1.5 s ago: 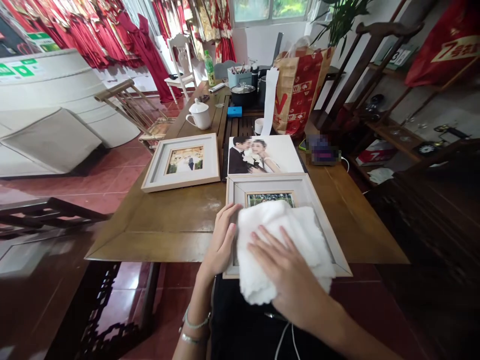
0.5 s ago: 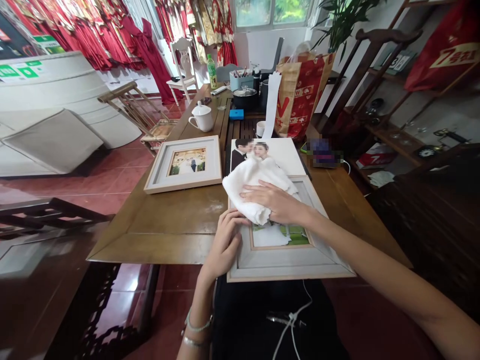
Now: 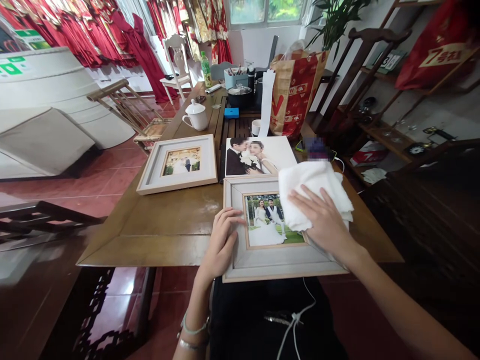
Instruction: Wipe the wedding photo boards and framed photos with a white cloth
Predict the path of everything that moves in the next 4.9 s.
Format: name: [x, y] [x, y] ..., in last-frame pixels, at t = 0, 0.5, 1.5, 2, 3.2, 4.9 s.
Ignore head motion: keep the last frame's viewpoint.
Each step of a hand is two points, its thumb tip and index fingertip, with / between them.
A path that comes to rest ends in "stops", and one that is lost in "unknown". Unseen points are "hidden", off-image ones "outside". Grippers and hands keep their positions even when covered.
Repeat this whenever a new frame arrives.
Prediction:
white cloth: [313, 196] [339, 246] [333, 211] [308, 222] [344, 235] [297, 273]
left hand: [235, 230]/[248, 227] [235, 229]/[240, 225] [235, 231]/[241, 208] [235, 231]/[241, 208] [233, 233]/[239, 207] [236, 227]/[238, 205]
right hand: [311, 220]/[288, 198] [348, 264]/[313, 252] [337, 235]/[307, 213] [307, 250]/[279, 232] [349, 261]/[315, 236] [332, 303]/[278, 293]

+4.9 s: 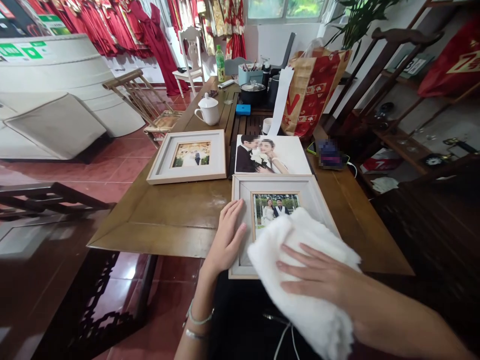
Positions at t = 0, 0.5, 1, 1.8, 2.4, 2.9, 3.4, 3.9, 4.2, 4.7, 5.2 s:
white cloth: [304, 275] [323, 197] [349, 231] [295, 211] [260, 181] [284, 258] [321, 191] [297, 271] [348, 231] [312, 204] [344, 231]
left hand: [244, 223]/[247, 201] [243, 226]/[250, 203] [243, 226]/[252, 204] [242, 226]/[255, 217] [242, 227]/[254, 214] [239, 221]/[248, 204] [245, 227]/[254, 209] [244, 224]/[253, 208] [246, 228]/[257, 211] stops
right hand: [338, 308]/[284, 292] [317, 222]/[291, 197] [367, 243]/[339, 230] [315, 230]/[278, 220] [270, 203]/[237, 194] [300, 302]/[244, 275] [311, 212]/[294, 191] [319, 312]/[266, 286] [346, 255]/[310, 229] [307, 227]/[281, 209] [352, 247]/[324, 225]

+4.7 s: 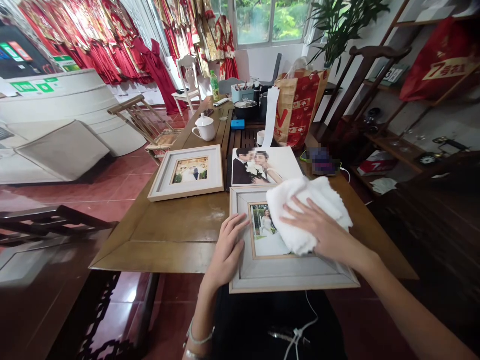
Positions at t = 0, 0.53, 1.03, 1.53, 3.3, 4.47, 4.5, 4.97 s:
white cloth: [307, 212] [340, 237] [316, 211] [371, 268] [346, 222] [341, 230] [341, 231] [302, 203]
right hand: [305, 236]/[278, 219] [350, 254]/[320, 232] [324, 237]/[290, 216] [376, 277]/[341, 247] [355, 232]/[327, 216] unknown

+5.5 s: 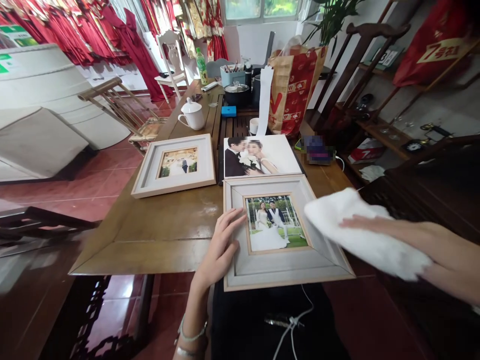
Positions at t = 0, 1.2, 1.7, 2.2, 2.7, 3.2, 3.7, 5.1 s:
white cloth: hidden [296, 193] [297, 258] [325, 219] [283, 281] [306, 194] [248, 189] [319, 198]

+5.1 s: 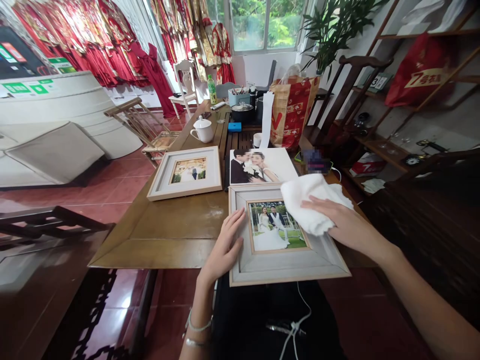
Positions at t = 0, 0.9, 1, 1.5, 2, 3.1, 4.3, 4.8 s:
white cloth: [315, 203] [323, 246] [313, 219] [303, 198] [329, 270] [316, 257] [324, 225] [291, 208]
right hand: [327, 223]/[302, 206] [318, 258]/[296, 238] [313, 236]/[294, 220] [301, 216]/[281, 205] [332, 290]/[306, 260] [316, 276]/[295, 249] [339, 249]/[309, 229] [300, 232]/[266, 213]

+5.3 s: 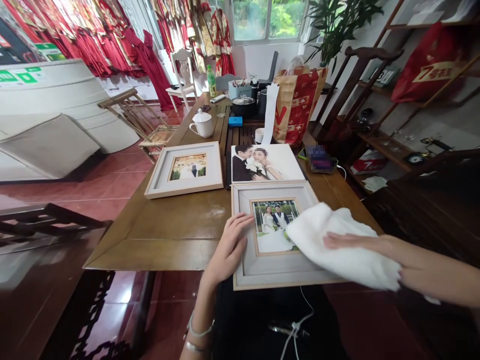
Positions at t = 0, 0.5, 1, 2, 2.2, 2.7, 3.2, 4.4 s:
white cloth: [341, 245] [296, 199] [328, 269] [254, 194] [263, 192] [291, 233] hidden [326, 223]
left hand: [246, 237]/[258, 220] [245, 237]/[256, 219] [245, 236]/[255, 217] [244, 237]/[255, 220] [244, 237]/[255, 219] [242, 233]/[247, 210] [245, 235]/[248, 210] [242, 238]/[252, 214]
right hand: [350, 248]/[322, 231] [294, 219]/[267, 197] [351, 283]/[308, 263] [272, 207]/[240, 199] [284, 207]/[251, 199] [290, 264]/[261, 232] unknown

